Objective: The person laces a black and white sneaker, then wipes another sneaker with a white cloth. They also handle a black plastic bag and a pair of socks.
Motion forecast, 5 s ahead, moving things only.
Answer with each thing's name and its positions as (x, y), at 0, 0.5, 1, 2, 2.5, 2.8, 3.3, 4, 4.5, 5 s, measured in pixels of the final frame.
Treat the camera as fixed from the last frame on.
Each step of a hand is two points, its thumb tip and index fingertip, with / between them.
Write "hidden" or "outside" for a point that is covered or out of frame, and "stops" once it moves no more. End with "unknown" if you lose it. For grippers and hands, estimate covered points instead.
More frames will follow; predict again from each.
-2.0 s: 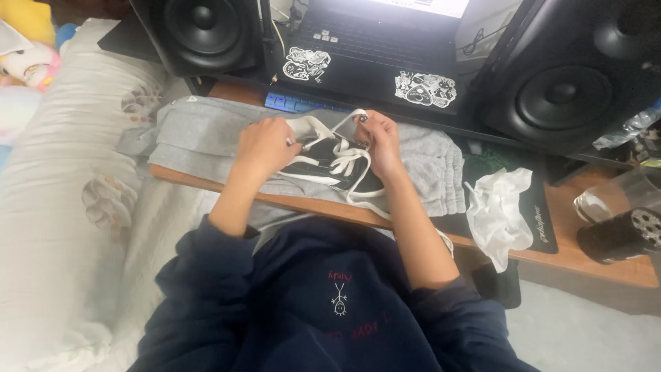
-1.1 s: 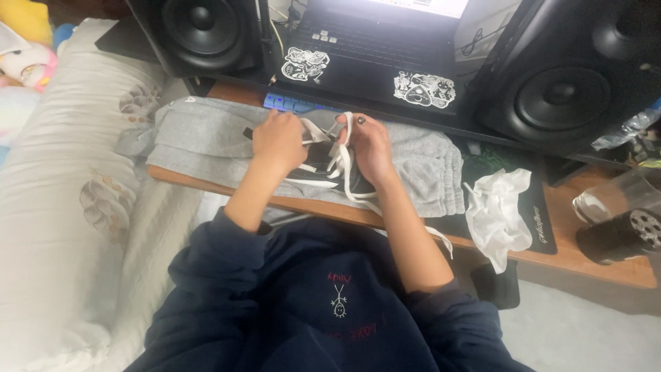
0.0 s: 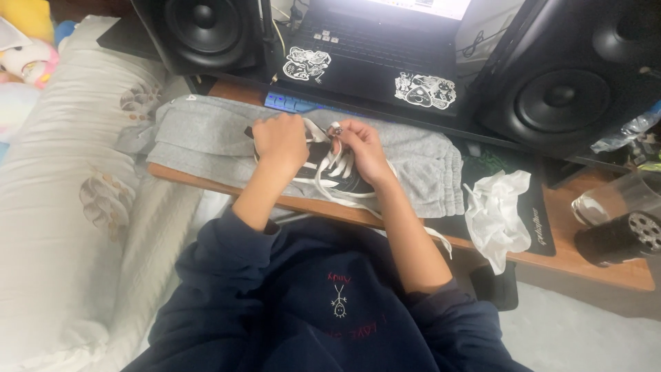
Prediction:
left hand: (298, 140)/(294, 142) (314, 141)/(312, 144) (298, 138)/(296, 138) (311, 144)/(311, 146) (320, 142)/(314, 140) (329, 142)/(318, 137) (336, 149)/(317, 137) (320, 142)/(317, 139) (325, 135)/(316, 136) (326, 141)/(318, 140)
right hand: (335, 131)/(326, 136) (339, 126)/(332, 132) (336, 131)/(335, 142) (336, 137)/(336, 148) (348, 128)/(340, 127) (337, 134)/(332, 127) (334, 134)/(338, 136) (348, 135)/(344, 131) (339, 133)/(341, 137) (340, 132)/(343, 132)

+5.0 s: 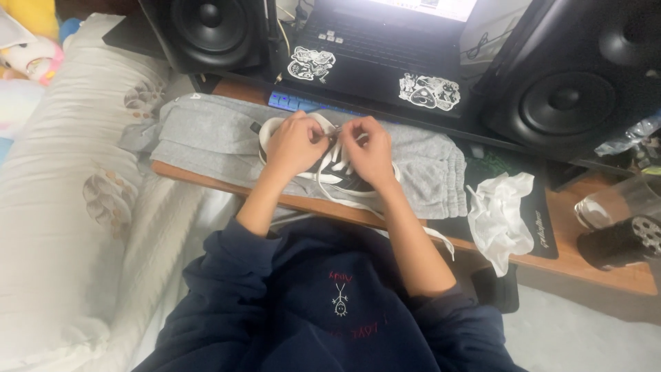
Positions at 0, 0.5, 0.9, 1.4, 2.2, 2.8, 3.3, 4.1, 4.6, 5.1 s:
white shoelace: (332, 158) (333, 158) (332, 162) (336, 164) (334, 183) (344, 185) (343, 188) (357, 188) (362, 143) (356, 155)
left hand: (329, 140)/(321, 138) (315, 141)/(313, 141) (318, 140)/(304, 135) (328, 188)/(325, 194) (301, 209)/(303, 226) (302, 215)/(307, 235) (310, 212)/(319, 218) (313, 192)/(328, 164) (317, 160)/(325, 150) (337, 159)/(334, 148)
right hand: (343, 130)/(346, 131) (342, 131)/(336, 124) (358, 203)/(357, 198) (330, 234)/(330, 222) (368, 161)/(355, 159) (325, 200)/(292, 194) (341, 218)/(292, 219) (348, 183)/(345, 185) (361, 132)/(360, 115) (343, 158)/(340, 146)

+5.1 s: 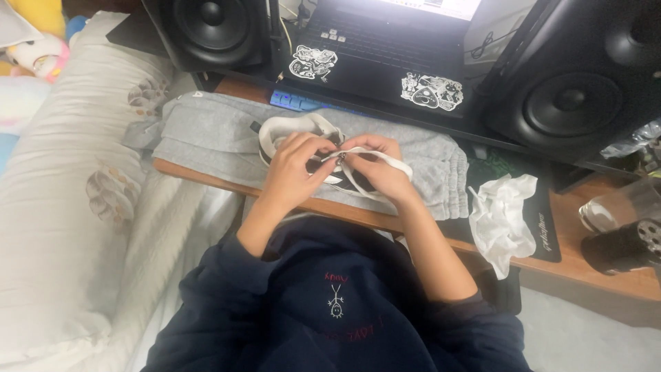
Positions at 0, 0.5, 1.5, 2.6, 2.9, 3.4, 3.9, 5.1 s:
white shoelace: (356, 156) (358, 156) (356, 155) (344, 187) (345, 191) (343, 192) (341, 189) (339, 183)
left hand: (337, 161)/(334, 149) (340, 154)/(339, 150) (327, 150)/(323, 154) (309, 174)/(320, 157) (310, 176)/(321, 159) (311, 177)/(321, 160) (307, 147)/(321, 151) (319, 148)/(318, 152)
right hand: (344, 159)/(341, 147) (347, 156)/(341, 146) (343, 161)/(340, 140) (323, 176)/(325, 176) (324, 178)/(326, 178) (322, 180)/(325, 179) (317, 174)/(322, 169) (317, 174)/(324, 165)

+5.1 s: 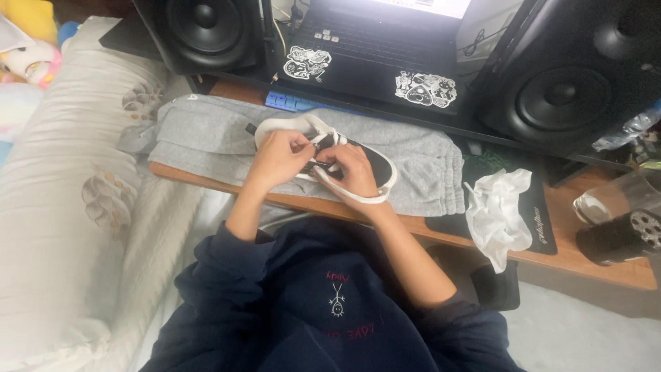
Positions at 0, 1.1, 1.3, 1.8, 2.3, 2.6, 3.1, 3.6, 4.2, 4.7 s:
white shoelace: (336, 181) (314, 157) (315, 158) (343, 149) (345, 148) (345, 149) (341, 155) (330, 152) (337, 153) (338, 155)
left hand: (315, 146)/(313, 151) (257, 108)/(266, 114) (258, 109)/(267, 117) (291, 128)/(294, 124) (300, 121)/(299, 122) (309, 146)/(307, 151) (311, 147)/(312, 143) (271, 97)/(281, 99) (302, 143)/(305, 138) (315, 168)/(313, 145)
right hand: (313, 173)/(320, 163) (324, 174)/(326, 169) (328, 189)/(325, 174) (357, 150)/(365, 112) (343, 145)/(368, 109) (350, 146)/(368, 117) (337, 153)/(347, 121) (333, 165)/(330, 140) (349, 158)/(344, 153) (359, 151)/(350, 146)

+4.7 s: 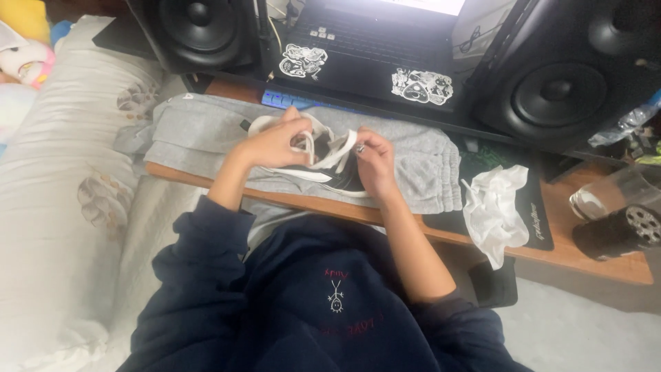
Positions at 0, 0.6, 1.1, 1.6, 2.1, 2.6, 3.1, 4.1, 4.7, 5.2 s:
white shoelace: (335, 153) (316, 145) (318, 147) (317, 147) (318, 149) (317, 145) (306, 137) (302, 140) (303, 141) (309, 147)
left hand: (312, 165)/(310, 143) (287, 104)/(286, 96) (299, 145)/(318, 137) (306, 135)/(322, 128) (320, 156)/(310, 150) (301, 122)/(317, 120) (265, 93)/(274, 86) (261, 88)/(268, 87) (268, 90)/(275, 89) (295, 108)/(300, 106)
right hand: (356, 148)/(347, 144) (331, 159)/(322, 144) (334, 163)/(327, 133) (334, 170)/(325, 131) (336, 171)/(325, 136) (334, 169)/(323, 135) (327, 169)/(315, 145) (318, 169)/(312, 156) (325, 162)/(320, 150) (337, 162)/(323, 143)

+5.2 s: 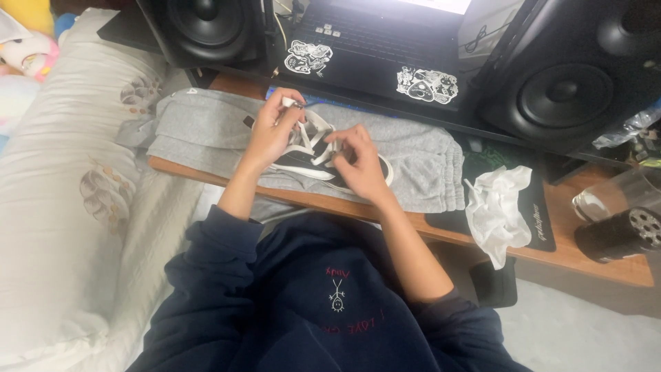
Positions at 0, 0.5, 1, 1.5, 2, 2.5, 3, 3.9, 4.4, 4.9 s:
black and white sneaker: (319, 155) (321, 155) (321, 155) (327, 155) (325, 154) (324, 155) (324, 156) (331, 158) (341, 166) (340, 166)
white shoelace: (312, 145) (318, 136) (359, 157) (356, 165) (368, 159) (349, 166) (365, 162) (335, 170) (347, 169) (366, 156)
left hand: (299, 105)/(304, 103) (323, 123)/(330, 98) (311, 111)/(313, 90) (322, 132)/(329, 125) (309, 123)/(321, 117) (318, 129)/(322, 119) (308, 126)/(316, 116) (314, 127)/(323, 118) (332, 134)/(341, 125) (332, 128)/(340, 124)
right hand: (340, 160)/(326, 141) (336, 147)/(350, 102) (471, 149)/(459, 137) (442, 175)/(423, 183) (464, 162)/(483, 126) (415, 183)/(399, 157) (455, 151)/(450, 135) (363, 141)/(358, 135) (352, 126)/(348, 122) (468, 45)/(439, 37)

